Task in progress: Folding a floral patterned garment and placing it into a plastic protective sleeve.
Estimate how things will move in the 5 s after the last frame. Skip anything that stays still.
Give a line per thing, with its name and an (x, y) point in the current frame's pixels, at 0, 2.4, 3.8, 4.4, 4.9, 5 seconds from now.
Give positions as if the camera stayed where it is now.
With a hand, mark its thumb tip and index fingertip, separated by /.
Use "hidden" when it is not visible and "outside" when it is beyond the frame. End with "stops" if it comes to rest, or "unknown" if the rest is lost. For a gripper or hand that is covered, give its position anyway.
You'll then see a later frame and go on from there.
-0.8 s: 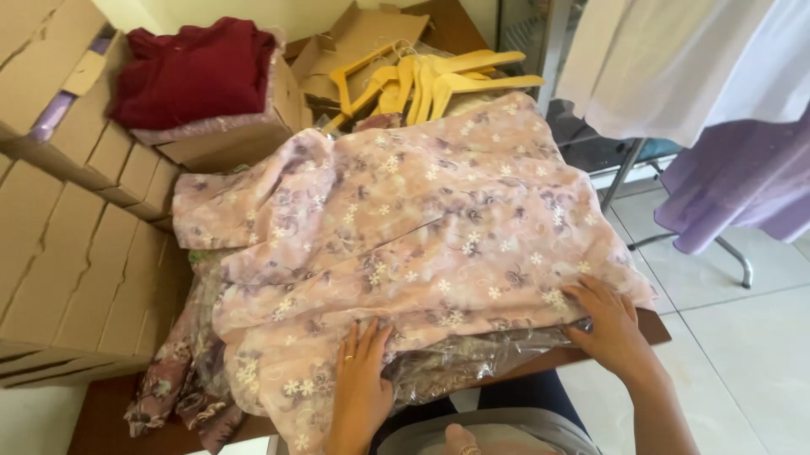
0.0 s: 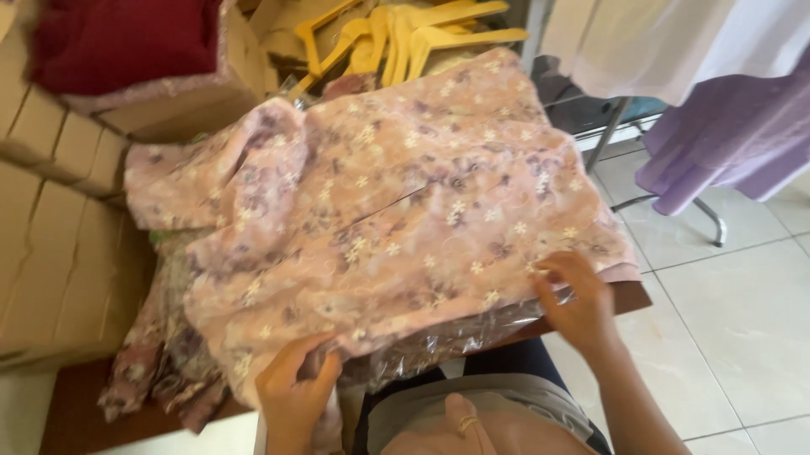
pink floral garment: (386, 221) (382, 223) (365, 234) (348, 222) (337, 234) (347, 226)
right hand: (536, 278)/(540, 264) (625, 229)/(620, 218) (329, 373)/(305, 377) (312, 253)/(309, 223) (322, 212)/(306, 213) (346, 134)/(344, 139)

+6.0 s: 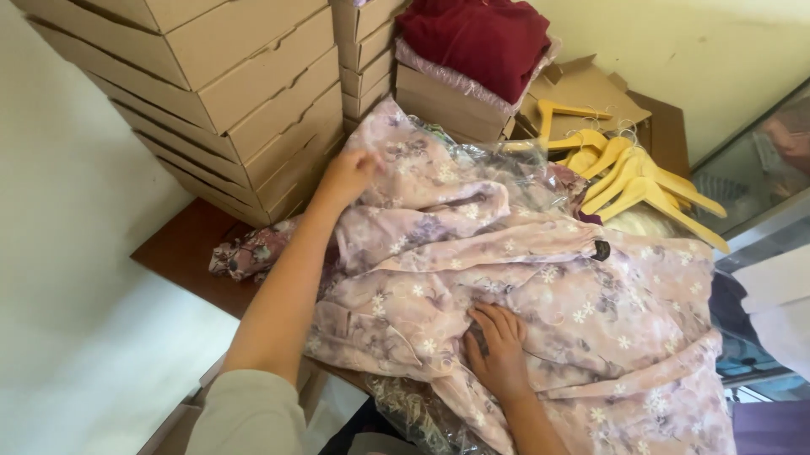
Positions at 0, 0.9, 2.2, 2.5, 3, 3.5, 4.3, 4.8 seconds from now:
pink floral garment: (506, 284) (510, 286) (502, 292) (498, 297) (487, 295) (500, 296) (503, 298) (497, 292)
left hand: (381, 158)/(382, 167) (321, 267)/(320, 256) (300, 310)/(297, 305) (298, 312)/(296, 304) (299, 315)/(294, 301) (305, 315)/(303, 307) (307, 354)/(292, 312) (303, 302)/(291, 277)
right hand: (470, 335)/(473, 311) (475, 331)/(475, 309) (492, 344)/(498, 333) (498, 334)/(508, 335) (478, 370)/(483, 349) (486, 370)/(492, 347) (465, 399)/(469, 390) (514, 312)/(518, 312)

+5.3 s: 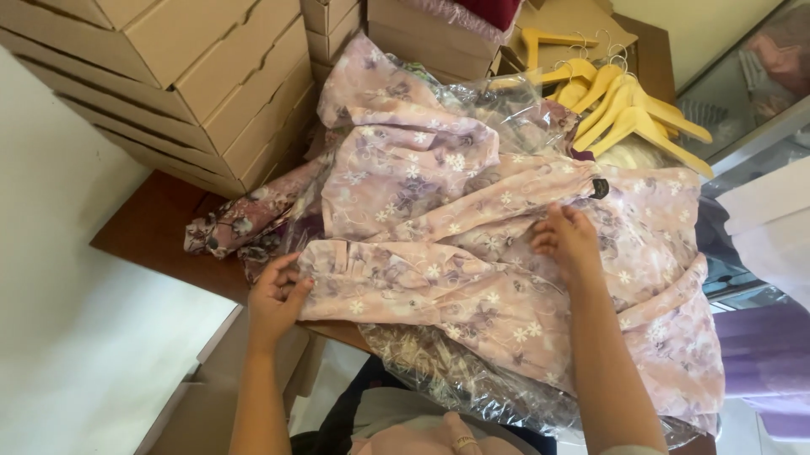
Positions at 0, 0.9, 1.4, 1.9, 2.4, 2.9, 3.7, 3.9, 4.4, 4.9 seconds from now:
pink floral garment: (500, 246) (495, 243) (492, 256) (491, 242) (490, 240) (487, 232) (475, 236) (474, 232) (478, 235) (497, 238)
left hand: (309, 280)/(299, 254) (302, 273)/(303, 260) (284, 270)/(281, 257) (496, 332)/(506, 280) (477, 307)/(489, 266) (470, 297)/(487, 265) (459, 297)/(480, 270) (457, 295)/(476, 269) (447, 296)/(471, 268) (456, 295)/(478, 267)
right hand: (550, 207)/(548, 213) (680, 260)/(678, 233) (621, 333)/(628, 324) (614, 304)/(622, 288) (591, 326)/(592, 320) (658, 269)/(652, 259) (652, 260)/(671, 256) (641, 261)/(662, 257) (636, 278)/(638, 271) (510, 298)/(529, 258)

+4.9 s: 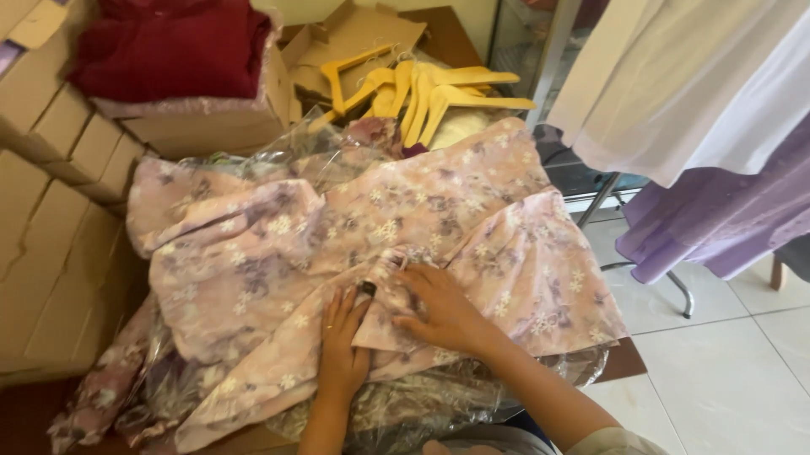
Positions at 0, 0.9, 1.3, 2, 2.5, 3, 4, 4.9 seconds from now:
left hand: (361, 336)/(368, 301) (379, 342)/(378, 304) (377, 339)/(378, 305) (372, 340)/(377, 305) (375, 340)/(376, 305) (374, 340)/(376, 304) (375, 337)/(374, 304) (369, 339)/(378, 336)
right hand: (401, 316)/(400, 272) (486, 279)/(485, 262) (498, 283)/(500, 265) (500, 280)/(506, 261) (497, 280)/(505, 260) (498, 280)/(502, 263) (497, 280)/(500, 266) (509, 283)/(525, 265)

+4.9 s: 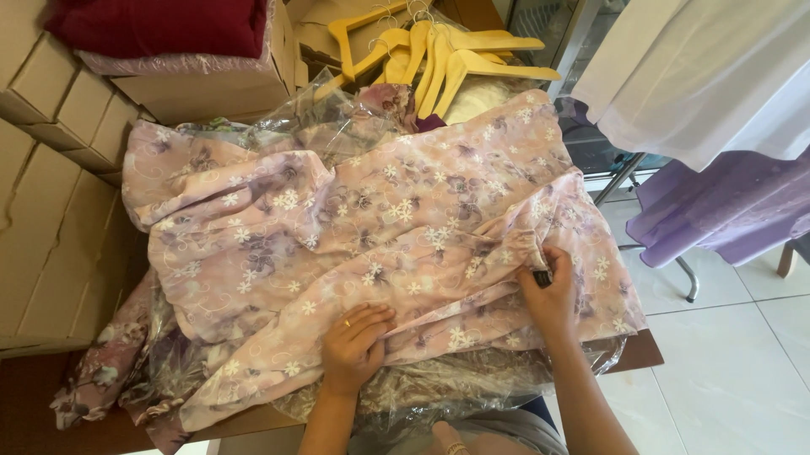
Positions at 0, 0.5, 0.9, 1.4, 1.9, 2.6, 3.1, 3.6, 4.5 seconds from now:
left hand: (378, 327)/(387, 324) (383, 329)/(390, 326) (384, 330)/(391, 329) (385, 328)/(396, 326) (380, 330)/(390, 329) (384, 334)/(390, 327) (387, 341)/(391, 335) (388, 348)/(390, 347) (384, 348)/(384, 348)
right hand: (524, 268)/(541, 249) (427, 264)/(436, 232) (409, 260)/(408, 237) (411, 261)/(409, 241) (410, 261)/(408, 241) (409, 258)/(407, 239) stops

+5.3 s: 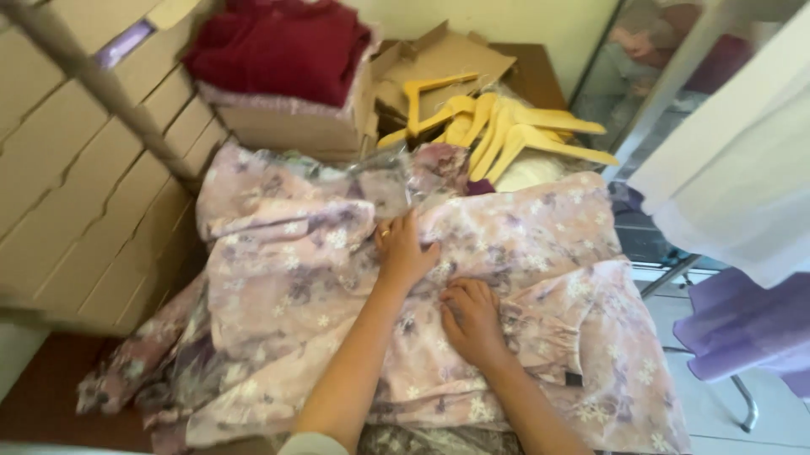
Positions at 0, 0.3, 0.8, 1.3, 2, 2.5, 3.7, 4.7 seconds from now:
pink floral garment: (411, 297) (417, 303) (426, 325) (422, 330) (401, 311) (398, 321) (372, 332) (387, 326)
left hand: (435, 246)/(414, 212) (433, 250)/(424, 234) (463, 273)/(467, 257) (423, 338)/(424, 329) (396, 328)/(395, 318) (379, 327)/(383, 315) (364, 339)/(352, 335) (350, 332)/(336, 331)
right hand: (445, 311)/(444, 299) (447, 315)/(447, 305) (452, 312)/(451, 297) (546, 268)/(529, 267) (710, 244)/(716, 236) (698, 405)/(697, 399) (623, 371)/(624, 377) (698, 366)/(708, 364)

